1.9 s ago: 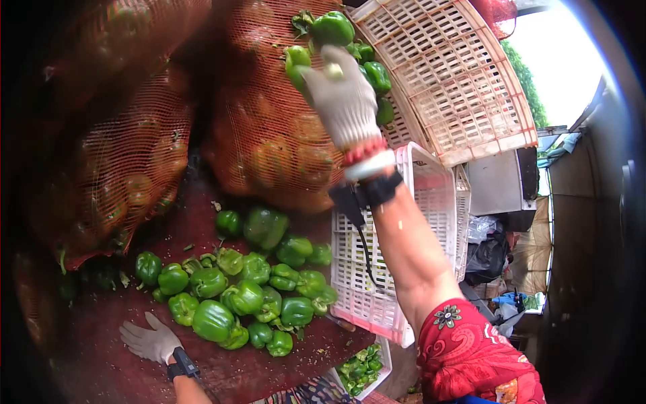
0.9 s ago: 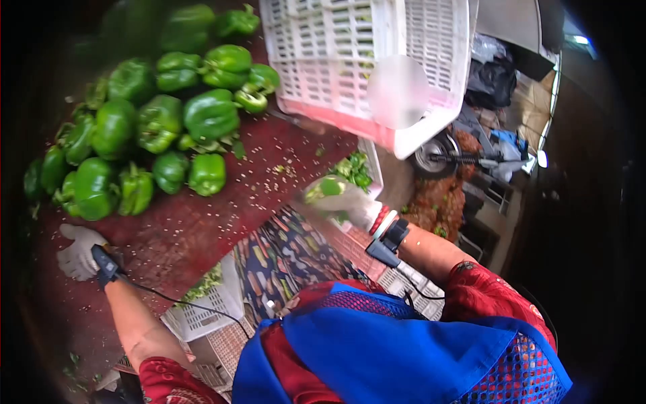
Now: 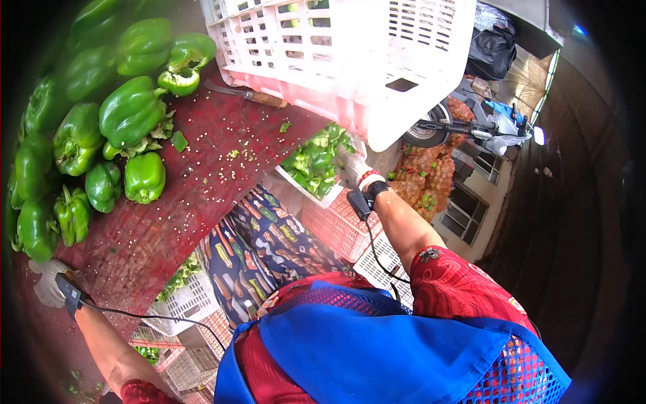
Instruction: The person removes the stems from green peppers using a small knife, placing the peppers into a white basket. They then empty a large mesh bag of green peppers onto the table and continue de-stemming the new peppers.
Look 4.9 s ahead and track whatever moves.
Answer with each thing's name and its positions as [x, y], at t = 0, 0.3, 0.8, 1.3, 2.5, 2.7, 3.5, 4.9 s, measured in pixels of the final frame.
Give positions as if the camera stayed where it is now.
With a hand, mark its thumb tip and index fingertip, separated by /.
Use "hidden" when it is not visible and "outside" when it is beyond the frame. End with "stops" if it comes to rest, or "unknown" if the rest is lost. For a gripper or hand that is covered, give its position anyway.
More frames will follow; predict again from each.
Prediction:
broken green pepper piece: [339, 162] [293, 173] hidden hidden hidden hidden hidden hidden
left hand: [33, 260]/[46, 276] [32, 259]/[44, 277] [32, 263]/[37, 290] stops
right hand: [335, 150]/[334, 158] [290, 150]/[270, 163] [164, 306]/[155, 287] unknown

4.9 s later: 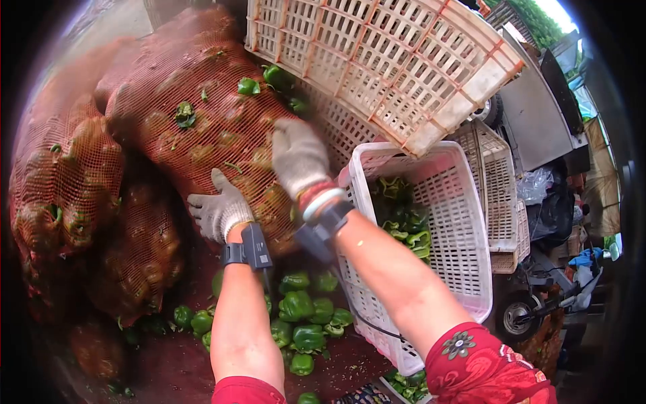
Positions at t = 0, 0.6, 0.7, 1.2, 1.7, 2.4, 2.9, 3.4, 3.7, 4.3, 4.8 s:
green bell pepper: [300, 104] [295, 101] [296, 99] [293, 262] [292, 276] stops
small glossy green pepper: [248, 87] [248, 87] [248, 87] [248, 87] [252, 88] [270, 92] [287, 194] hidden hidden hidden hidden
right hand: [273, 135]/[278, 126] [291, 106]/[297, 100] [295, 103]/[301, 100] [303, 216]/[295, 195] [267, 88]/[260, 75] [284, 95]/[285, 93] [299, 176]/[297, 150] [293, 116]/[297, 105] [297, 118]/[298, 108] [307, 122]/[307, 110] [309, 126]/[304, 116]

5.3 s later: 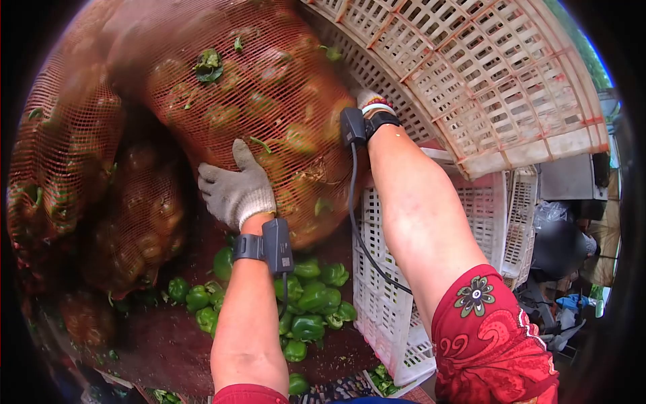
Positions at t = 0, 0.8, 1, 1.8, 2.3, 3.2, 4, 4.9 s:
smooth green bell pepper: hidden hidden [216, 337] [216, 337] [216, 337] [214, 337] [226, 353] [226, 353]
dark green pepper with stem: hidden hidden hidden hidden [122, 299] [122, 299] [122, 299] [135, 301]
dark green bell pepper: hidden hidden hidden hidden [148, 293] [148, 293] [136, 272] hidden
left hand: [240, 143]/[200, 169] [239, 143]/[200, 168] [239, 144]/[199, 169] [228, 232]/[205, 223] [252, 378]/[235, 370] [182, 348]/[169, 346] [186, 352]/[172, 361] [186, 352]/[171, 360]
right hand: [353, 102]/[348, 90] [345, 97]/[342, 98] [353, 100]/[349, 97] [294, 172]/[290, 167] [276, 357]/[272, 348] [275, 378]/[269, 368] [123, 297]/[124, 289] [127, 305]/[122, 290]

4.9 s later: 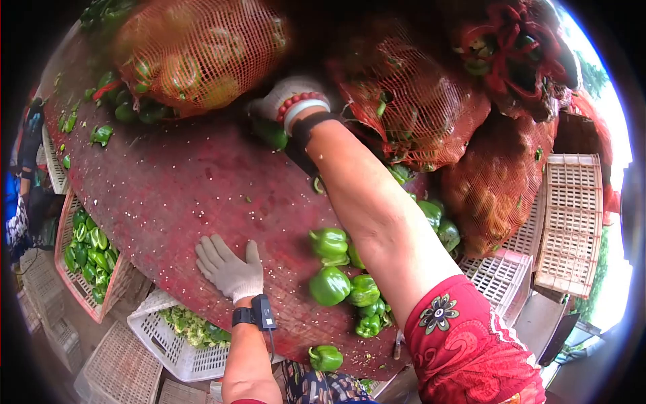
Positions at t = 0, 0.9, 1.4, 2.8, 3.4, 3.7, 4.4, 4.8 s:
dark green pepper with stem: [270, 131] [353, 193] [344, 206] stops
green pepper piece with white core: hidden hidden hidden hidden [386, 331] [379, 333] [391, 377] [380, 381]
left hand: [249, 244]/[212, 235] [246, 241]/[214, 234] [245, 241]/[215, 234] [244, 235]/[209, 230] [300, 336]/[291, 320] [304, 322]/[299, 314] [310, 323]/[299, 314] [316, 342]/[304, 332]
right hand: [267, 121]/[277, 104] [359, 203]/[361, 180] [387, 190]/[404, 169] [413, 302]/[427, 283] [383, 342]/[383, 329] [382, 334]/[382, 327] [399, 377]/[402, 366] [387, 380]/[391, 372]

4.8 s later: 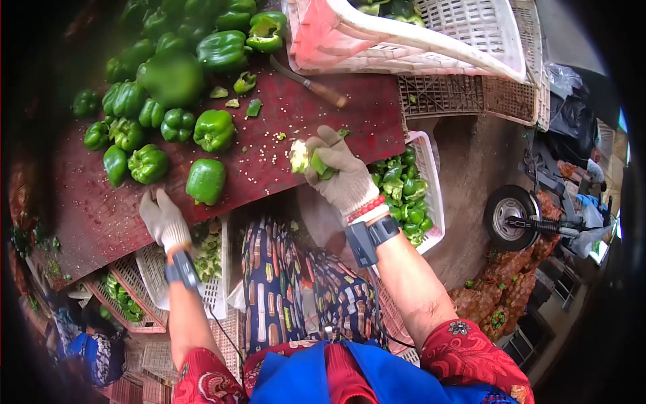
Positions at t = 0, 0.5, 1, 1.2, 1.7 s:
green pepper piece with white core: [311, 160] [357, 203] hidden hidden hidden
left hand: [163, 187]/[155, 189] [244, 213]/[247, 212] [116, 175]/[104, 169] [108, 134]/[108, 126] [97, 137]/[94, 134]
right hand: [324, 150]/[323, 130] [356, 192]/[354, 173] [238, 114]/[237, 79] [232, 109]/[235, 96] [216, 98]/[229, 82]

